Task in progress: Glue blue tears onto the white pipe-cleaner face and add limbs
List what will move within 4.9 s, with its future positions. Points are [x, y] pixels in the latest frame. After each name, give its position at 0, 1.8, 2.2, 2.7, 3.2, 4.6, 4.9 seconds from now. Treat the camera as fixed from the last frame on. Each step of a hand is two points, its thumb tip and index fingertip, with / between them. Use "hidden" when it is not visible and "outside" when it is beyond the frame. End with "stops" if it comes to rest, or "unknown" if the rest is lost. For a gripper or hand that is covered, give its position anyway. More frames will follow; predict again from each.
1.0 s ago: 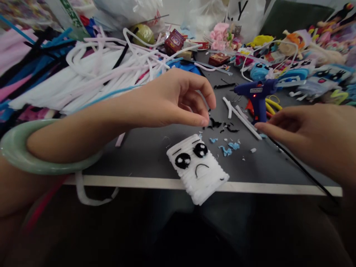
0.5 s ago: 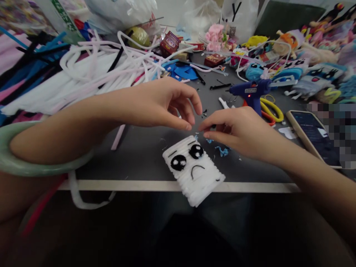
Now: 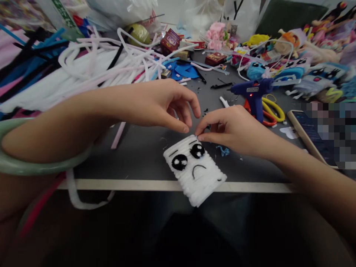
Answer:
tiny blue tear piece: [197, 138] hidden [207, 156] [204, 157] stops
left hand: [191, 130]/[197, 122] [211, 100]/[228, 58] [189, 117]/[191, 96] [211, 118]/[201, 121] [212, 112]/[204, 125] stops
right hand: [200, 138]/[197, 140] [233, 133]/[229, 138] [216, 156]/[213, 164] [213, 158]/[213, 166] [212, 155]/[214, 163] [216, 158]/[220, 167] [213, 161]/[215, 167]

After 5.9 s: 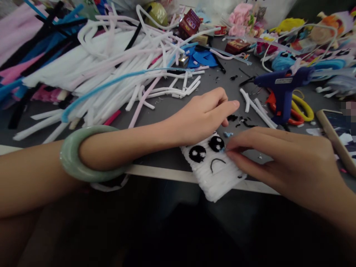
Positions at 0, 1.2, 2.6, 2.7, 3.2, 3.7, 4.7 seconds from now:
right hand: [235, 149]/[231, 153] [239, 141]/[240, 149] [240, 159]/[236, 162] [241, 158]/[237, 162] [242, 160]/[239, 164] [243, 155]/[239, 156] [243, 157]/[240, 161]

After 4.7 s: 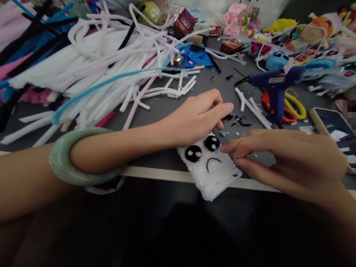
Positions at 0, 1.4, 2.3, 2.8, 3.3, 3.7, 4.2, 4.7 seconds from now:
white pipe-cleaner sad face: [209, 162] [209, 162] [214, 120] [185, 96] [183, 94] [182, 92] [187, 89] [192, 83]
left hand: [232, 104]/[221, 116] [234, 108]/[221, 113] [177, 131]/[217, 95] [161, 107]/[196, 81] [158, 105]/[194, 78] [157, 104]/[192, 74] [163, 103]/[197, 69] [166, 99]/[196, 61]
right hand: [238, 155]/[235, 160] [242, 154]/[239, 158] [287, 131]/[288, 138] [225, 142]/[221, 147] [226, 138]/[210, 140] [226, 151]/[222, 153] [242, 131]/[243, 136] [262, 119]/[253, 128]

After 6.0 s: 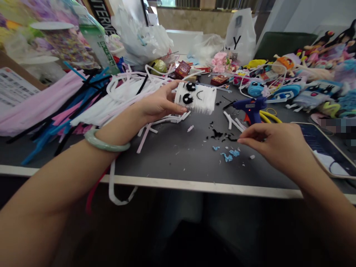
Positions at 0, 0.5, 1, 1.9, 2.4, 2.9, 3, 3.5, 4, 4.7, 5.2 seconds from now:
white pipe-cleaner sad face: [196, 97] [198, 99] [207, 106] [217, 109] stops
blue hot glue gun: [251, 108] [251, 108] [251, 109] [309, 101] [282, 121] [276, 124] [275, 124] [275, 123] [272, 123] stops
left hand: [187, 114]/[191, 86] [190, 116]/[192, 89] [194, 126]/[199, 92] [207, 134]/[203, 95] [207, 134]/[201, 95] stops
right hand: [242, 138]/[241, 141] [260, 133]/[263, 133] [245, 125]/[257, 127] [278, 131]/[278, 125] [267, 145]/[263, 140] [262, 145]/[262, 142] [262, 145]/[260, 143] [264, 145]/[264, 139] [261, 145]/[258, 143] [260, 144]/[255, 145] [261, 145]/[254, 144]

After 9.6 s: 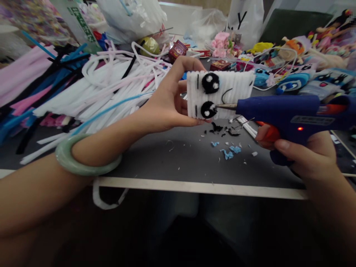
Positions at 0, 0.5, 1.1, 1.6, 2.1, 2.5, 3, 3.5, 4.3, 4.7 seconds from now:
white pipe-cleaner sad face: [220, 95] [219, 93] [218, 91] [218, 90] [218, 90] [219, 92] [219, 96] [207, 81] [207, 85] [207, 85]
blue hot glue gun: [292, 116] [292, 117] [290, 118] [291, 118] [293, 117] [294, 116] [317, 101] [282, 104] [275, 109] [276, 109]
left hand: [209, 124]/[199, 83] [209, 125]/[199, 79] [207, 122]/[202, 77] [207, 122]/[200, 78] [207, 121]/[201, 76] [205, 123]/[202, 79] [206, 126]/[202, 82] [204, 114]/[188, 69] stops
right hand: [270, 140]/[266, 137] [270, 143]/[265, 138] [269, 144]/[262, 142] [270, 143]/[264, 140] [271, 141]/[264, 138] [269, 141]/[263, 137] [292, 130]/[275, 122] [267, 115]/[283, 127] [256, 125]/[275, 126] [266, 132]/[280, 137]

